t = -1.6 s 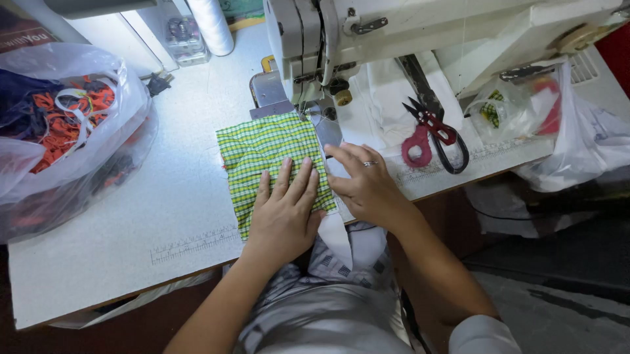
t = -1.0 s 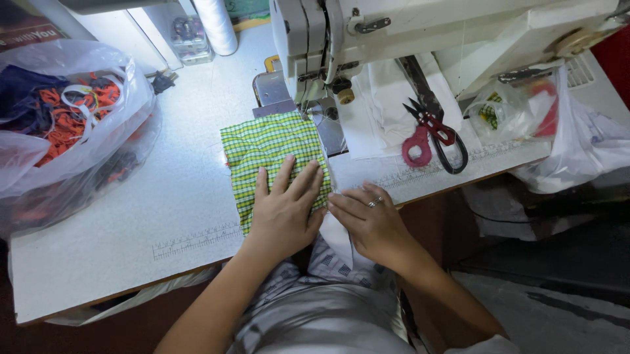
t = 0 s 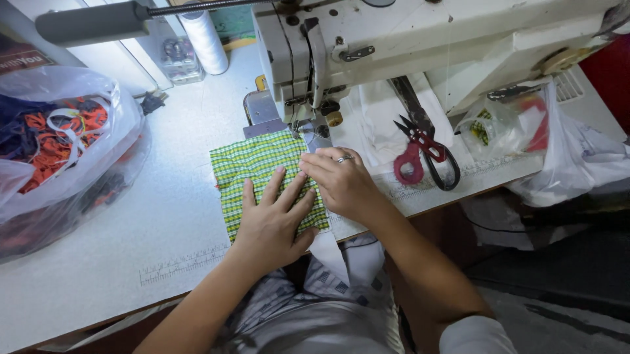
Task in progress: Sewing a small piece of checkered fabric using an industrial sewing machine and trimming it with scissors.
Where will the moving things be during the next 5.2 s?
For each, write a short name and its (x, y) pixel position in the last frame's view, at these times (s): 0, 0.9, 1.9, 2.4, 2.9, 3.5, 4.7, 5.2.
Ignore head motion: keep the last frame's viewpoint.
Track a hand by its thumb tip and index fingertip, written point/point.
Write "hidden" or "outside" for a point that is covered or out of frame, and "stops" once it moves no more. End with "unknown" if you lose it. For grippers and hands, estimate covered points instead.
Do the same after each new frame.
green checkered fabric square: (268, 185) (266, 179) (257, 157) (255, 155) (255, 149) (253, 144) (258, 146) (259, 149)
white fabric strip: (329, 254) (329, 254) (325, 229) (325, 228) (326, 226) (329, 223) (334, 228) (317, 239)
left hand: (315, 233)/(312, 194) (313, 228)/(310, 190) (301, 202)/(299, 163) (302, 201)/(300, 162) (299, 196)/(299, 156) (300, 188)/(293, 154) (300, 186)/(293, 164) (300, 188)/(294, 166)
right hand: (320, 178)/(298, 164) (321, 174)/(297, 160) (324, 154)/(304, 146) (314, 161)/(302, 154) (316, 155)/(301, 145) (319, 174)/(314, 164) (354, 266)/(356, 259) (314, 306)/(333, 313)

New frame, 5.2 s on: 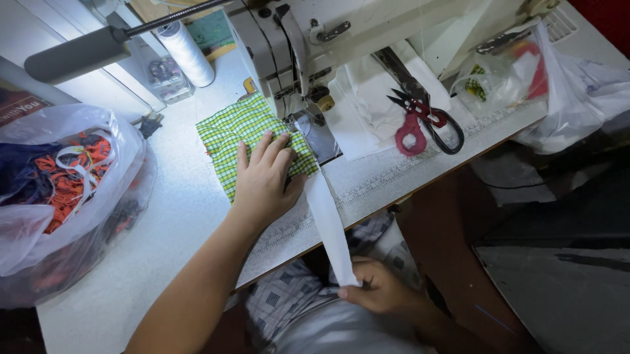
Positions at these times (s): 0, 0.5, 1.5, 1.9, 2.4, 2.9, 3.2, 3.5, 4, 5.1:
white fabric strip: (330, 226) (337, 226) (337, 215) stops
left hand: (302, 178)/(291, 157) (293, 187)/(302, 173) (319, 214)/(323, 193) (321, 224)/(320, 193) (320, 227)/(321, 193) stops
right hand: (337, 288)/(358, 292) (349, 289)/(363, 293) (351, 204)/(344, 194) (324, 173)/(311, 162) (328, 172)/(312, 163) (324, 171)/(313, 165) (320, 168)/(312, 164) (317, 166)/(318, 166) (319, 169)/(319, 172) (328, 148)/(303, 139)

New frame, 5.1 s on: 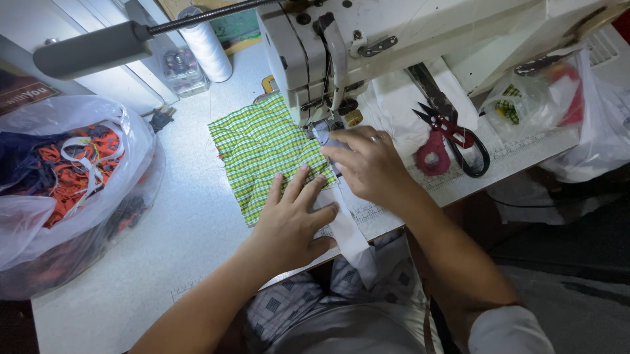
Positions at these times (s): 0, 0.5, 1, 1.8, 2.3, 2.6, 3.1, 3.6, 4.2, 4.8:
green checkered fabric square: (270, 159) (270, 156) (269, 154) (271, 151) (267, 146) (264, 138) stops
white fabric strip: (349, 234) (351, 232) (346, 227) (344, 227) (346, 222) stops
left hand: (333, 245)/(335, 213) (339, 230)/(333, 183) (324, 178)/(319, 159) (325, 182)/(319, 162) (323, 174)/(317, 154) (317, 167)/(313, 146) (317, 168)/(311, 148) (316, 167)/(311, 159) stops
right hand: (348, 160)/(323, 149) (343, 160)/(326, 159) (329, 168)/(321, 159) (335, 163)/(324, 157) (334, 157)/(320, 149) (335, 152)/(313, 138) (327, 153)/(319, 146) (329, 147)/(328, 156) (335, 155)/(325, 158) (336, 155)/(323, 156)

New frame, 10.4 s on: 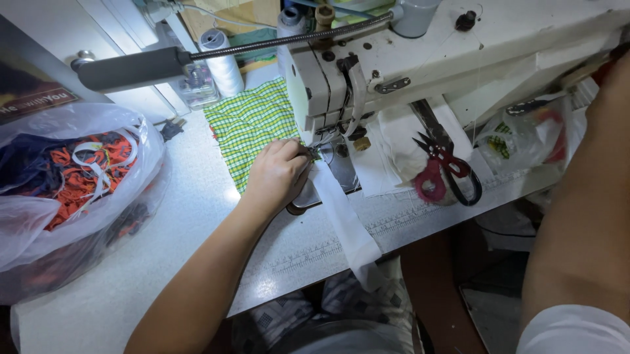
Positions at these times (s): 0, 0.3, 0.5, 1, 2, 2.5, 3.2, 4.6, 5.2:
green checkered fabric square: (257, 133) (255, 133) (257, 135) (262, 149) (264, 145) (263, 140) (264, 162) (267, 171) (274, 165)
white fabric strip: (345, 221) (345, 221) (345, 221) (344, 217) (340, 229) (350, 241) (354, 243) (339, 248) (340, 254)
left hand: (307, 166)/(303, 163) (304, 164)/(301, 164) (306, 163)/(307, 160) (319, 199)/(310, 184) (326, 207)/(309, 179) (264, 198)/(284, 178) (261, 215)/(294, 192) (320, 175)/(310, 180) (309, 157)/(304, 168)

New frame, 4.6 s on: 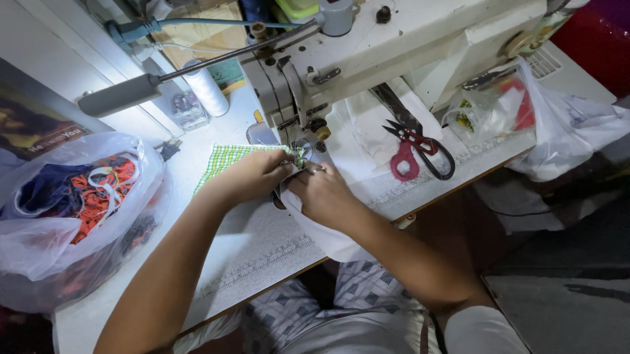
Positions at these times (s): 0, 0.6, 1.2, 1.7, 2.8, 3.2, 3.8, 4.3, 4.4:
green checkered fabric square: (244, 169) (250, 163) (251, 169) (256, 166) (259, 172) (254, 180) (251, 187) (249, 180) (250, 177)
white fabric strip: (325, 235) (325, 239) (318, 244) (307, 242) (313, 251) (315, 257) (313, 259) (312, 254) (314, 254)
left hand: (289, 165)/(284, 172) (280, 152)/(279, 164) (288, 163)/(287, 170) (273, 156)/(268, 167) (281, 164)/(278, 175) (288, 169)/(285, 177) (293, 185)/(293, 182) (287, 186)/(288, 180) (286, 183)/(287, 179)
right hand: (306, 196)/(288, 190) (315, 200)/(290, 187) (306, 210)/(287, 189) (300, 202)/(289, 191) (302, 207)/(287, 189) (302, 208)/(288, 195) (301, 210)/(291, 201) (300, 209)/(298, 204) (300, 207)/(298, 204)

